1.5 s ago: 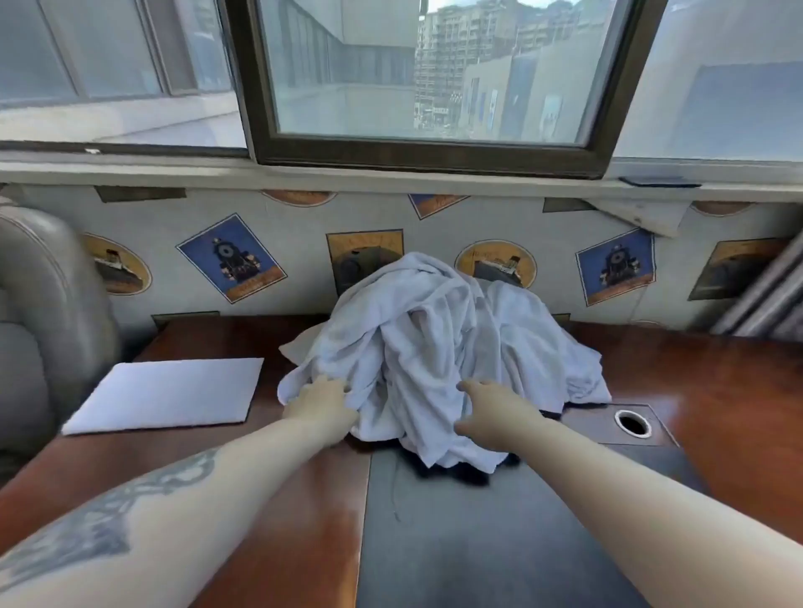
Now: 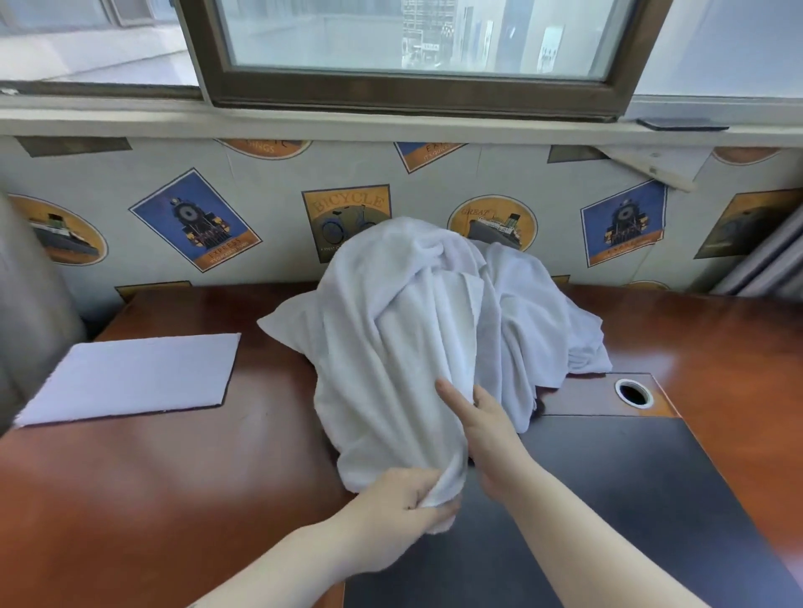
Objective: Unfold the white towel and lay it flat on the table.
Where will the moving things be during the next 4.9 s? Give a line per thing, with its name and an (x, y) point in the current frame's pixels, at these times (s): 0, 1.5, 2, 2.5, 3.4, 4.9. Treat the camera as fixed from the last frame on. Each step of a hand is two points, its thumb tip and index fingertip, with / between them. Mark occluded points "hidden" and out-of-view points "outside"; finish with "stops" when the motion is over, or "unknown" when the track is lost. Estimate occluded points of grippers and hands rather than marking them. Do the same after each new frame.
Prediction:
large white towel: (395, 364) hidden hidden hidden (617, 596) outside

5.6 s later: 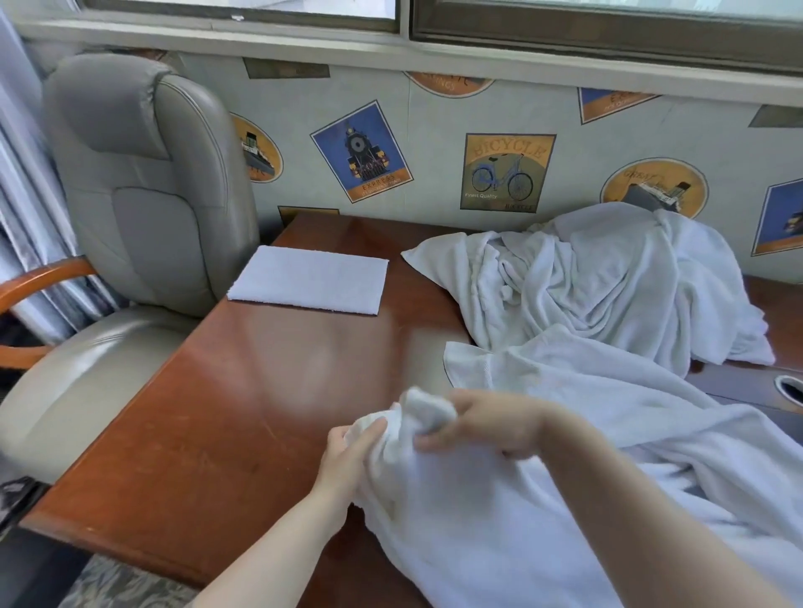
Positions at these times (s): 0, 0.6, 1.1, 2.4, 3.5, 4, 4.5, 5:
large white towel: (590, 489) (537, 395) (575, 427) (508, 468) (504, 441) (426, 416) (413, 406) (474, 450)
left hand: (385, 417)/(370, 431) (373, 408)/(372, 397) (422, 481)/(415, 484) (335, 487)/(319, 447) (333, 377)/(293, 350) (327, 402)/(326, 363) (502, 566)/(523, 528) outside/(693, 600)
right hand: (413, 448)/(419, 449) (447, 173)/(476, 159) (455, 498)/(455, 462) (381, 549)/(399, 561) (319, 510)/(349, 455) (354, 454)/(369, 424) outside/(549, 575) outside

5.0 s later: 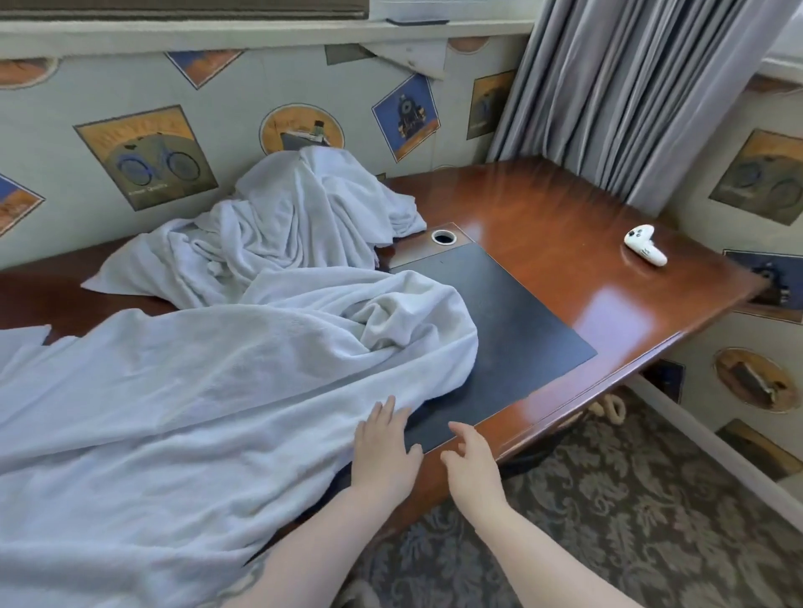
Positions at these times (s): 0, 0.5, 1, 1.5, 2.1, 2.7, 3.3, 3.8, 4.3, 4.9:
large white towel: (213, 414) (269, 373) (309, 368) (392, 348) (442, 328) (425, 338) (428, 263) (395, 304) (436, 288) (424, 305)
left hand: (416, 436)/(411, 396) (450, 375)/(431, 348) (424, 283)/(439, 276) (474, 317)/(478, 300) (533, 274)/(508, 274) (539, 328)/(526, 326) unknown
right hand: (448, 449)/(448, 419) (458, 368)/(445, 360) (445, 281)/(442, 283) (504, 214)/(504, 202) (560, 346)/(528, 346) (500, 254)/(488, 287) (495, 204)/(493, 185) (504, 260)/(509, 279) (560, 234)/(572, 235) (547, 317)/(541, 300)

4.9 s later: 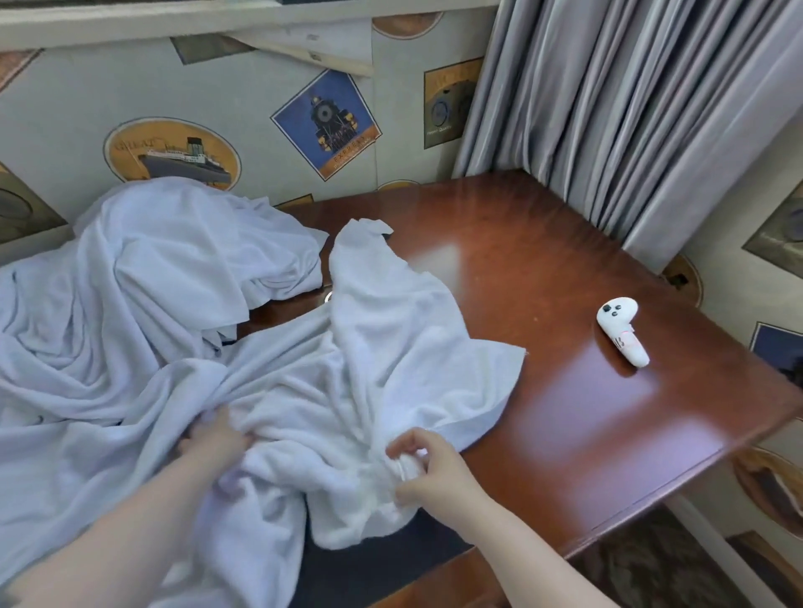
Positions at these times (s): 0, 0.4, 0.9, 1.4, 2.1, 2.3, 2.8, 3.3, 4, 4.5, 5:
large white towel: (232, 445) (229, 475) (247, 474) (250, 482) (343, 435) (329, 437) (324, 409) (338, 396) (350, 418) (284, 473) (258, 528)
left hand: (249, 429)/(220, 411) (427, 476)/(394, 428) (421, 442)/(385, 421) (427, 465)/(417, 406) (558, 447)/(553, 400) (542, 404)/(536, 396) (474, 373)/(424, 334) (453, 348)/(434, 319) (444, 464)/(432, 446) (352, 558)/(340, 507) (244, 603)/(247, 572)
right hand: (394, 500)/(388, 470) (448, 467)/(430, 432) (446, 539)/(459, 544) (480, 417)/(483, 397) (562, 374)/(538, 344) (552, 380)/(547, 344) (471, 344)/(460, 313) (486, 336)/(475, 305) (442, 464)/(405, 438) (423, 537)/(409, 516) (458, 515)/(454, 519)

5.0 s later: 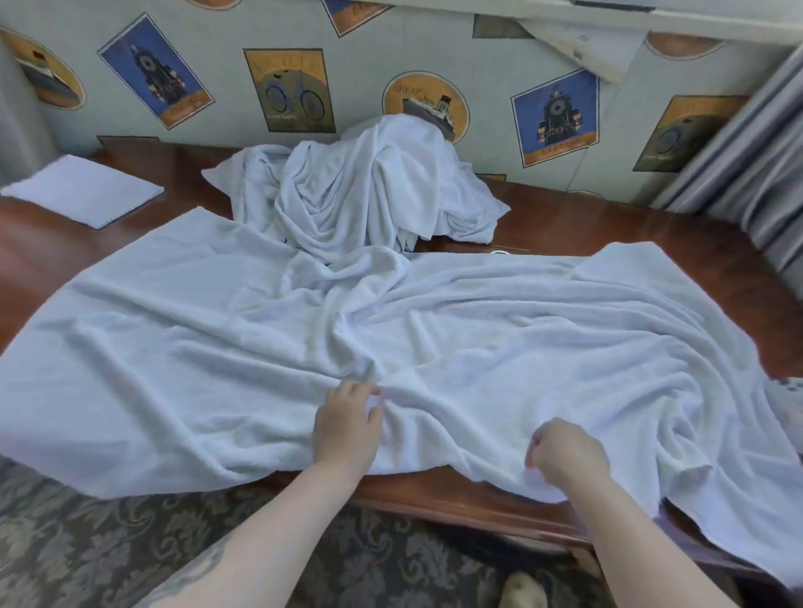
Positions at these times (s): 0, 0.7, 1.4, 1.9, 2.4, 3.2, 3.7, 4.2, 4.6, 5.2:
large white towel: (395, 364) (360, 339) (369, 300) (338, 309) (321, 332) (325, 348) (332, 315) (339, 295) (298, 288) (281, 318)
left hand: (372, 399)/(378, 384) (314, 325)/(311, 330) (341, 364)/(339, 341) (275, 332)/(275, 343) (237, 408)/(237, 398) (294, 394)/(286, 334) (307, 352)/(302, 298) (305, 321)/(315, 280) (240, 328)/(253, 315) (110, 376)/(146, 366)
right hand: (542, 449)/(536, 452) (451, 357)/(465, 364) (426, 354)/(419, 323) (431, 353)/(428, 355) (418, 378)/(435, 381) (316, 386)/(355, 340) (326, 328)/(373, 287) (297, 337)/(317, 313) (280, 333)/(284, 336) (204, 409)/(195, 415)

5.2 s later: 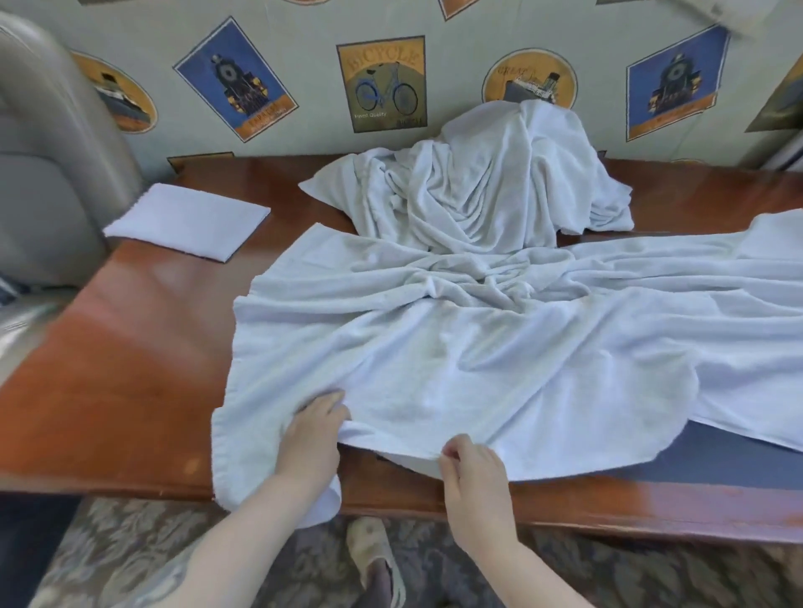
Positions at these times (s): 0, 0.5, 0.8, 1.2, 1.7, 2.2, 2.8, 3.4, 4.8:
large white towel: (496, 345) (439, 369) (369, 368) (336, 371) (361, 359) (311, 345) (253, 311) (253, 341) (109, 370)
left hand: (321, 426)/(348, 409) (199, 431)/(222, 421) (139, 401)/(169, 387) (155, 405)/(164, 411) (178, 324)/(185, 309) (184, 302)/(187, 299) (122, 273)/(107, 240) (118, 357)/(95, 318) outside
right hand: (444, 453)/(442, 462) (329, 450)/(317, 438) (255, 436)/(249, 428) (227, 411)/(217, 401) (261, 323)/(273, 330) (213, 254)/(210, 255) (168, 251)/(178, 221) (105, 387)/(173, 341) outside

